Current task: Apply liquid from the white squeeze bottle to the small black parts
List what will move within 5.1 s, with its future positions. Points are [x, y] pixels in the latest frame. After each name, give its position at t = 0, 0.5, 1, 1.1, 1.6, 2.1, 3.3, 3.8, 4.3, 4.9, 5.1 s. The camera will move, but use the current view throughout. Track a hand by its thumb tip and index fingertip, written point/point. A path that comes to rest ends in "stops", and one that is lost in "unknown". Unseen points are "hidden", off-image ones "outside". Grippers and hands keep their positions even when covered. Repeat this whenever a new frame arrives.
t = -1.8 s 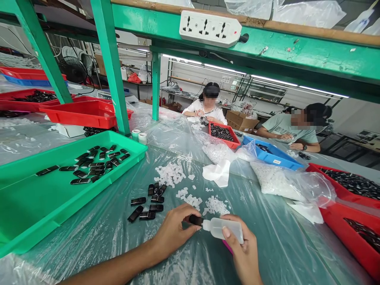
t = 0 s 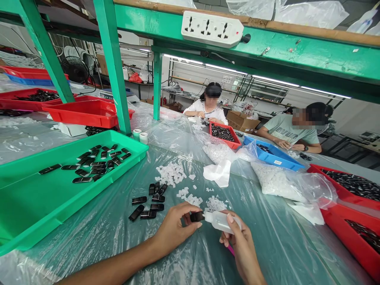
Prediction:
white squeeze bottle: [223, 222] [223, 221] [237, 211] [239, 209] [236, 215] [233, 217] [230, 220] [226, 223] [223, 225] stops
right hand: [229, 215]/[220, 213] [231, 211]/[220, 220] [245, 210]/[234, 207] [246, 210]/[235, 207] [244, 212]/[234, 210] [240, 213]/[230, 213] [236, 214]/[226, 216] [234, 217]/[222, 213] [226, 219]/[219, 219] [224, 223]/[221, 220] [224, 224]/[221, 221]

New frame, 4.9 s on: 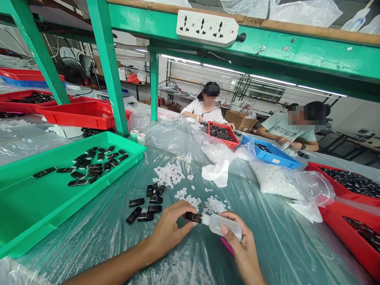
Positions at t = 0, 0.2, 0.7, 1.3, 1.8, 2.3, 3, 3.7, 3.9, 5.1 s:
white squeeze bottle: [224, 226] [223, 227] [223, 228] [223, 229] [223, 226] [222, 228] [221, 229] [222, 227] [222, 228] [232, 217]
left hand: [195, 220]/[198, 218] [194, 221]/[198, 217] [195, 220]/[198, 217] [194, 223]/[200, 217] [195, 221]/[198, 216] [197, 224]/[191, 222] [195, 223]/[197, 221] [197, 223]/[200, 218] [197, 224]/[199, 218] [197, 217]/[196, 213]
right hand: [222, 224]/[219, 221] [222, 225]/[219, 222] [221, 226]/[219, 223] [223, 225]/[218, 223] [226, 221]/[219, 220] [223, 223]/[217, 221] [220, 225]/[216, 223] [220, 224]/[218, 220] [219, 227]/[220, 221] [238, 215]/[226, 207]

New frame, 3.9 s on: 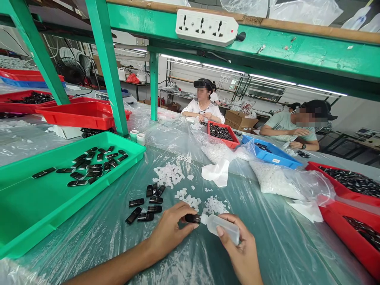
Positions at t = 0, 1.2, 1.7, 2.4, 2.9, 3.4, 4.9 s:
white squeeze bottle: [222, 228] [232, 217] [237, 205] [248, 214] stops
small black plastic part: [192, 219] [194, 212] [185, 200] [191, 211] [197, 225] [197, 224] [194, 215]
left hand: [197, 224]/[199, 219] [197, 217]/[196, 213] [191, 207]/[190, 205] [196, 219]/[199, 217] [203, 230]/[199, 242] [204, 229]/[205, 235] [201, 219]/[203, 221]
right hand: [219, 227]/[220, 221] [238, 215]/[226, 208] [236, 212]/[236, 201] [246, 212]/[252, 207] [210, 215]/[202, 213] [212, 220]/[209, 216] [225, 216]/[221, 210]

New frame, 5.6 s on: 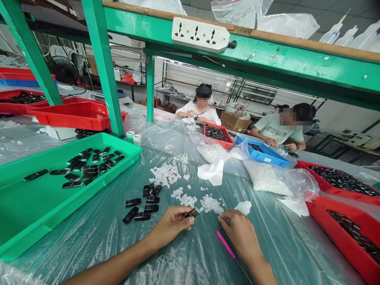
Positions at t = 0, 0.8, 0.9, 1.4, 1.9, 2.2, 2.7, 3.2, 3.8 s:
small black plastic part: [192, 214] [193, 216] [195, 219] [195, 226] [196, 229] [194, 231] [187, 214] hidden hidden
small white plastic cap: hidden [217, 215] [214, 213] [204, 226] [204, 230] [203, 232] [197, 213] hidden hidden
left hand: [197, 217]/[200, 221] [199, 221]/[201, 222] [199, 222]/[202, 223] [203, 228]/[208, 237] [203, 231]/[209, 241] [202, 237]/[208, 242] [193, 219]/[199, 214] unknown
right hand: [225, 217]/[223, 224] [221, 215]/[218, 220] [217, 214]/[215, 219] [208, 223]/[208, 229] [206, 227]/[204, 226] [205, 230]/[205, 230] [220, 216]/[216, 218] [231, 210]/[227, 215] [322, 209]/[305, 205]

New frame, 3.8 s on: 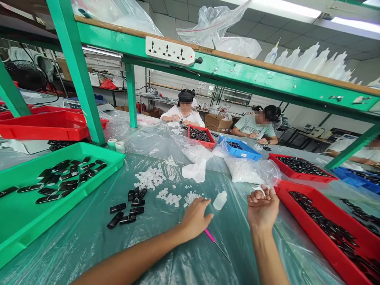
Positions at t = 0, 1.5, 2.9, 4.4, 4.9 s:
white squeeze bottle: [220, 200] [220, 200] [220, 200] [219, 206] [198, 213]
white tissue: [195, 170] [184, 233] [197, 248] [233, 200] [218, 199]
left hand: [211, 214]/[211, 200] [170, 211]/[186, 214] [196, 266]/[191, 243] [227, 214]/[230, 205] [206, 231]/[205, 219]
right hand: [271, 188]/[261, 187] [195, 227]/[185, 215] [190, 251]/[187, 236] [225, 200]/[229, 186] [214, 197]/[210, 184]

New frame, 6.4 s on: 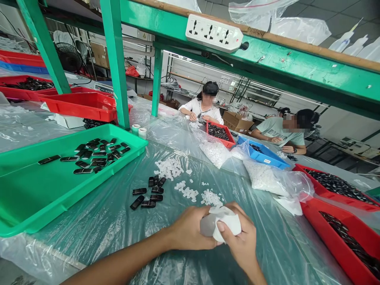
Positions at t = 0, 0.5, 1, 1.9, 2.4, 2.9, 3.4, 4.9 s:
white squeeze bottle: [210, 225] [207, 247] [208, 239] [210, 225] [206, 224] [208, 225] [208, 217] [205, 235]
white tissue: [226, 222] [224, 253] [222, 243] [231, 221] [219, 222] [224, 225] [232, 212] [214, 236]
left hand: [218, 239]/[217, 227] [217, 281]/[206, 259] [216, 256]/[208, 246] [223, 246]/[220, 236] [212, 230]/[210, 227] [216, 237]/[218, 232] [225, 236]/[217, 225] [217, 248]/[213, 243]
right hand: [217, 222]/[217, 219] [215, 256]/[215, 242] [215, 236]/[220, 244] [238, 221]/[225, 210] [211, 220]/[211, 218] [218, 226]/[214, 213] [232, 210]/[229, 201] [215, 241]/[211, 232]

